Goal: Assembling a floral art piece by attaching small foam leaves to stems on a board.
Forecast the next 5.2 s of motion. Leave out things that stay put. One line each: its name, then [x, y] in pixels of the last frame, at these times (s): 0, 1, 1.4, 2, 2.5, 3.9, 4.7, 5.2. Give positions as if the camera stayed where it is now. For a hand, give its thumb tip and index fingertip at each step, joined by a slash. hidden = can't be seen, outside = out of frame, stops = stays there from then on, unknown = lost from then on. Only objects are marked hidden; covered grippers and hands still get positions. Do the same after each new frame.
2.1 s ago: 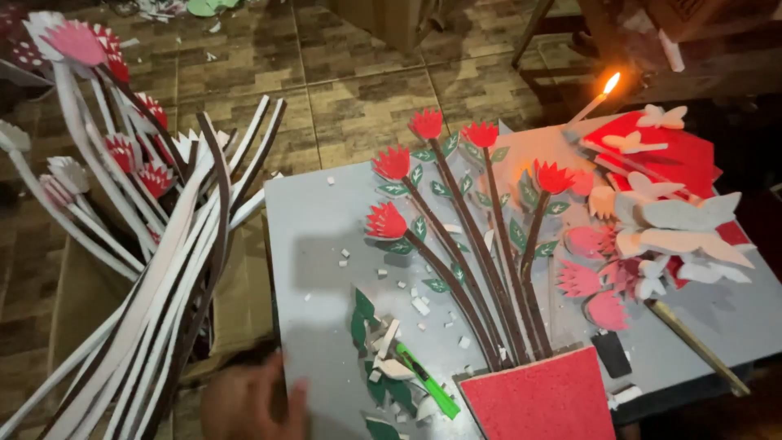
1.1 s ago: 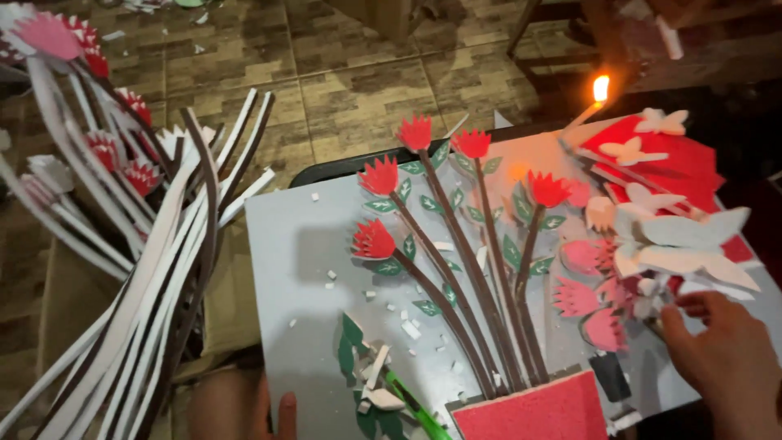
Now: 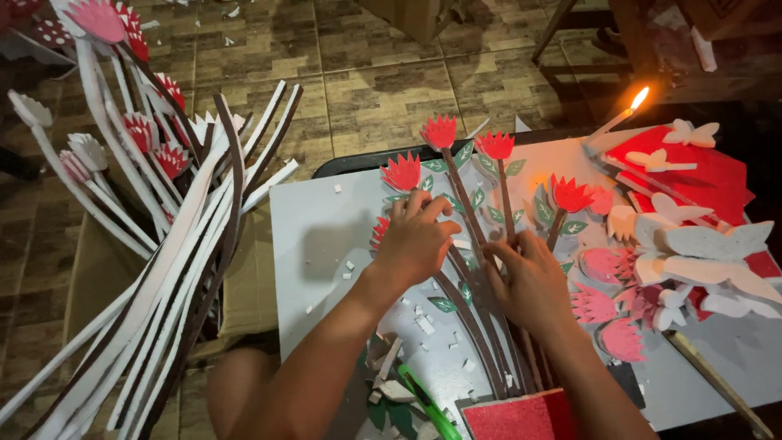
green utility knife: [429, 405] [429, 405] [429, 405] [429, 405] [429, 405] [429, 405] [428, 394] [445, 338]
small green foam leaf: hidden hidden hidden hidden hidden hidden [399, 344] [427, 295]
left hand: [447, 238]/[453, 234] [439, 246]/[447, 235] [439, 247]/[444, 240] [439, 247]/[445, 239] [442, 245]/[450, 236] [429, 269]/[430, 262] [399, 358]/[386, 353] [421, 315]/[419, 297]
right hand: [488, 263]/[485, 254] [478, 243]/[465, 234] [470, 240]/[468, 238] [482, 250]/[479, 243] [481, 268]/[481, 254] [484, 308]/[487, 296] [425, 394]/[439, 391] [441, 356]/[444, 327]

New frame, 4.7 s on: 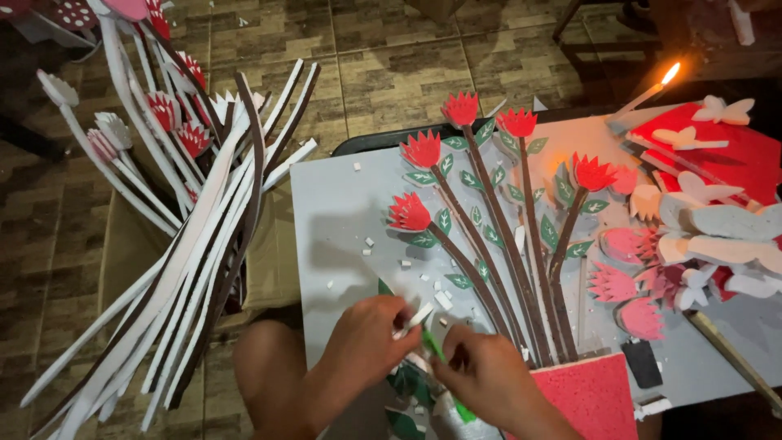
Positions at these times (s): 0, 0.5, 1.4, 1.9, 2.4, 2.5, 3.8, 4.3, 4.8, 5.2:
green utility knife: [444, 367] [462, 310] [453, 315] [454, 314] [449, 315] [448, 315] [458, 338] [456, 345] [453, 343] [451, 339]
small green foam leaf: [415, 318] [443, 269] [436, 277] [437, 275] [433, 273] [432, 274] [417, 277] [416, 278] stops
left hand: [415, 332]/[402, 327] [437, 289]/[435, 271] [429, 291]/[429, 277] [428, 293]/[431, 275] [424, 292]/[426, 275] [424, 292]/[425, 275] [414, 291]/[412, 274] [414, 293]/[410, 272] [415, 298]/[414, 280] [415, 299]/[413, 283]
right hand: [441, 367]/[454, 364] [457, 330]/[460, 302] [454, 336]/[456, 310] [452, 335]/[455, 307] [449, 336]/[453, 312] [447, 335]/[451, 311] [460, 362]/[459, 330] [452, 338]/[442, 315] [451, 329]/[436, 313] [449, 325]/[434, 310]

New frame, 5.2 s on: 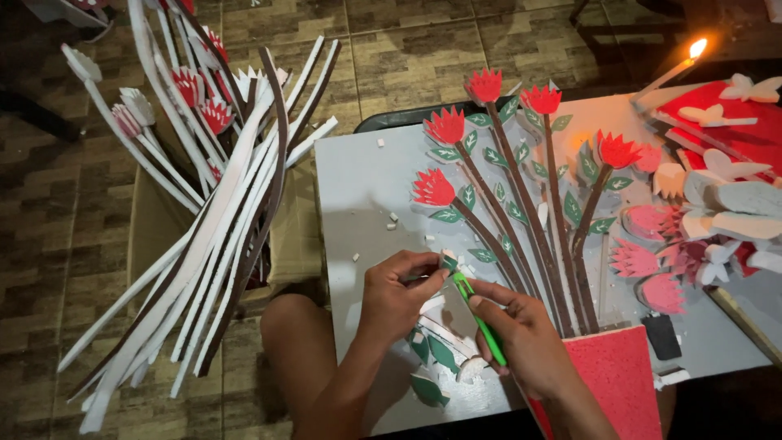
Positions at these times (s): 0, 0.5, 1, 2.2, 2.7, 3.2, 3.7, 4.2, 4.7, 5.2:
green utility knife: [479, 318] [503, 313] [491, 286] [538, 222] [489, 272] [464, 287] [447, 282] [441, 279] [438, 278] [439, 271]
small green foam leaf: [447, 263] [445, 266] [457, 282] [478, 200] [444, 238] [417, 257] stops
left hand: [443, 278]/[441, 262] [440, 280]/[437, 260] [451, 295]/[453, 276] [485, 210]/[476, 196] [441, 241]/[437, 223] [429, 261]/[418, 256] [430, 260]/[420, 257] [429, 260]/[432, 252] stops
right hand: [478, 303]/[460, 290] [497, 310]/[490, 277] [471, 286]/[469, 296] [519, 236]/[524, 218] [487, 293]/[492, 254] [463, 310]/[467, 270] [452, 308]/[455, 268] [447, 306]/[452, 265] [444, 303]/[450, 261] [443, 299]/[449, 259]

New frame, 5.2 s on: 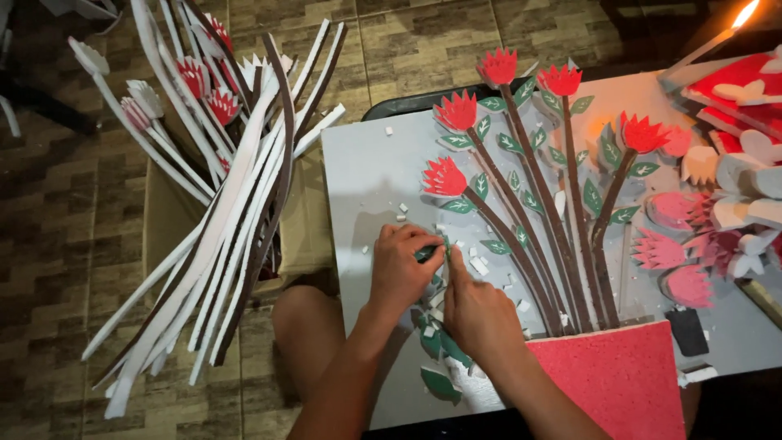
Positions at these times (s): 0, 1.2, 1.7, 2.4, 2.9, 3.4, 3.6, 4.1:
green utility knife: [448, 263] [468, 251] [484, 272] [459, 277] [455, 273] [453, 267] [465, 286] [499, 336]
small green foam leaf: [428, 252] [431, 257] [432, 252] [430, 256] [429, 254] [429, 255] [427, 254] [473, 215]
left hand: [440, 251]/[441, 242] [443, 257]/[445, 246] [436, 258]/[442, 244] [438, 256]/[441, 252] [439, 256]/[441, 253] [439, 256]/[442, 251] [440, 255]/[440, 249] [476, 229]/[478, 212]
right hand: [453, 292]/[459, 250] [446, 264]/[451, 250] [479, 293]/[482, 260] [467, 304]/[467, 262] [465, 302]/[466, 262] [462, 300]/[464, 259] [473, 325]/[475, 280] [509, 310]/[515, 290]

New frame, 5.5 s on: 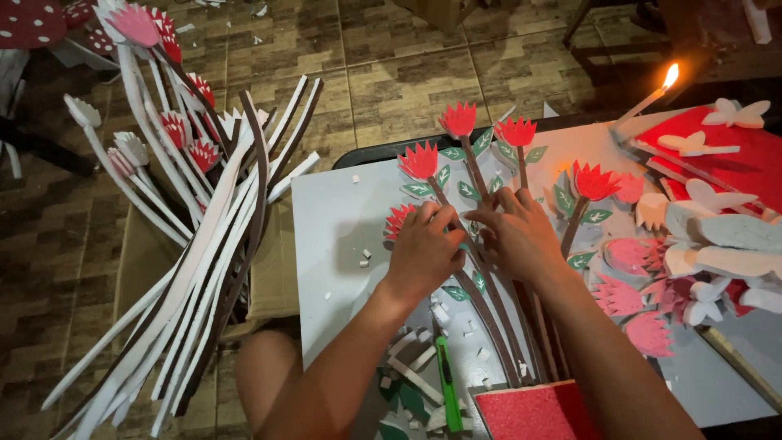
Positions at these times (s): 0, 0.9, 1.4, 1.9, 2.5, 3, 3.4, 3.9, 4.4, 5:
green utility knife: [447, 384] [447, 384] [447, 384] [447, 384] [447, 384] [447, 384] [447, 384] [447, 384] [447, 384] [438, 370]
small green foam leaf: [464, 232] [466, 247] [464, 245] [469, 230] [468, 230] [468, 229] [467, 229] [470, 229] [462, 240] [399, 287]
left hand: [459, 250]/[456, 243] [464, 254]/[461, 244] [462, 249]/[457, 244] [459, 246]/[455, 240] [457, 244]/[457, 235] [456, 243]/[460, 226] [455, 244]/[462, 219] [457, 247]/[465, 222] [461, 247]/[470, 227] [402, 290]/[403, 280]
right hand: [488, 234]/[474, 219] [474, 262]/[482, 245] [483, 251]/[485, 229] [487, 236]/[473, 222] [486, 231]/[473, 224] [485, 231]/[472, 224] [486, 230]/[471, 223] [488, 229]/[475, 223] [486, 228]/[477, 219] [434, 364]/[440, 339]

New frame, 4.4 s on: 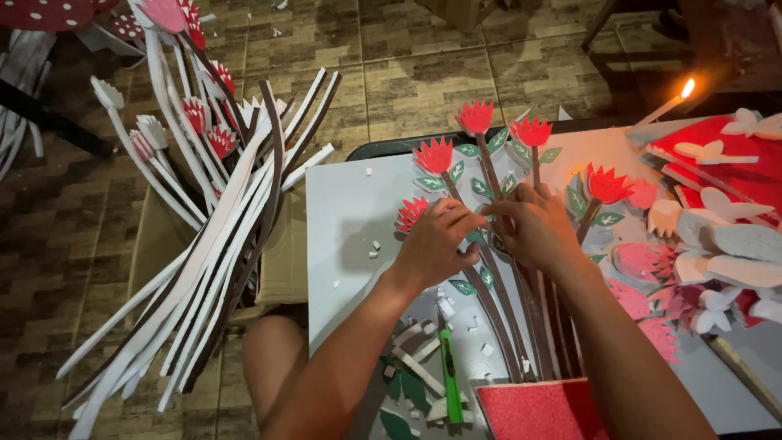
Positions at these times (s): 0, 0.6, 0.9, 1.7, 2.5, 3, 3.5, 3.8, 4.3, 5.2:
green utility knife: [450, 376] [446, 363] [450, 317] [432, 301] [429, 303] [427, 299] [444, 337] [441, 349] stops
small green foam leaf: [477, 235] [411, 280] [410, 276] [408, 277] [410, 273] [410, 272] [404, 281] [412, 286] [413, 295] hidden
left hand: [475, 242]/[485, 223] [413, 282]/[416, 272] [412, 279]/[417, 272] [407, 279]/[412, 275] [406, 279]/[413, 276] [408, 279]/[414, 277] [405, 284]/[408, 275] [412, 291]/[411, 284] [417, 299]/[418, 291] [474, 250]/[473, 239]
right hand: [500, 225]/[491, 216] [443, 357]/[450, 333] [437, 330]/[452, 310] [437, 325]/[438, 289] [435, 323]/[434, 287] [434, 323]/[432, 286] [442, 349]/[448, 325] [429, 302]/[435, 293] [428, 297]/[425, 295] [512, 237]/[506, 225]

